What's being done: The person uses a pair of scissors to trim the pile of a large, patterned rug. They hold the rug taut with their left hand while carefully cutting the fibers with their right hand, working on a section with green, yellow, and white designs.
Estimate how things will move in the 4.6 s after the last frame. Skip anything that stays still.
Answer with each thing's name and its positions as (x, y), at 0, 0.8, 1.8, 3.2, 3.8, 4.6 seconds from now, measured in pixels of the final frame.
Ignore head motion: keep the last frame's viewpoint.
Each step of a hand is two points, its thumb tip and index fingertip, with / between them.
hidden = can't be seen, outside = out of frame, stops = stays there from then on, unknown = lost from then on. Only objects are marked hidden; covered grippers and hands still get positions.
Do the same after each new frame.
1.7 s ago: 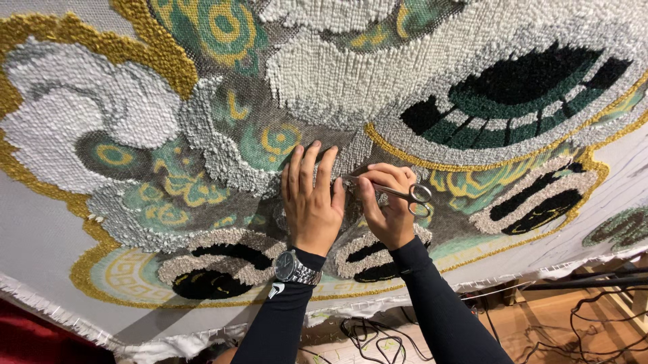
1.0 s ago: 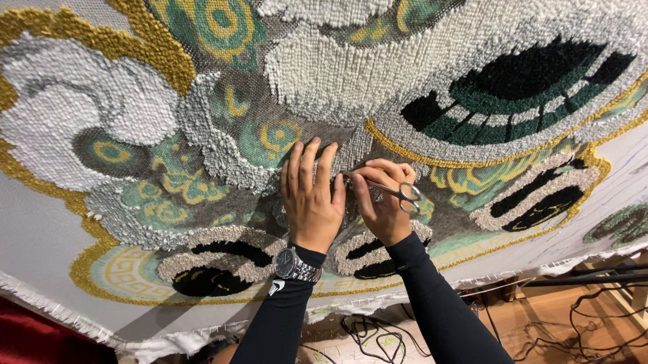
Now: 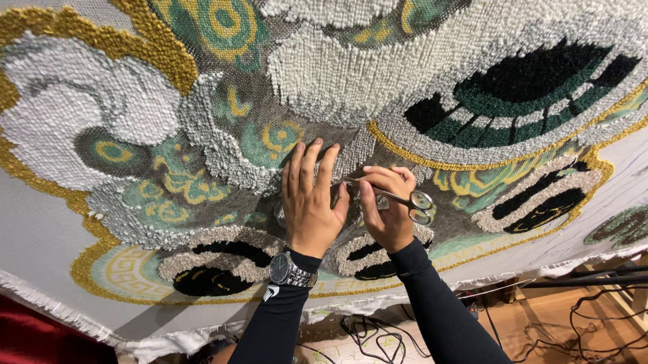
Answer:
left hand: (343, 182)/(335, 146) (337, 180)/(334, 147) (339, 186)/(330, 184) (339, 187)/(332, 186) (338, 190)/(332, 194) (339, 192)/(326, 160)

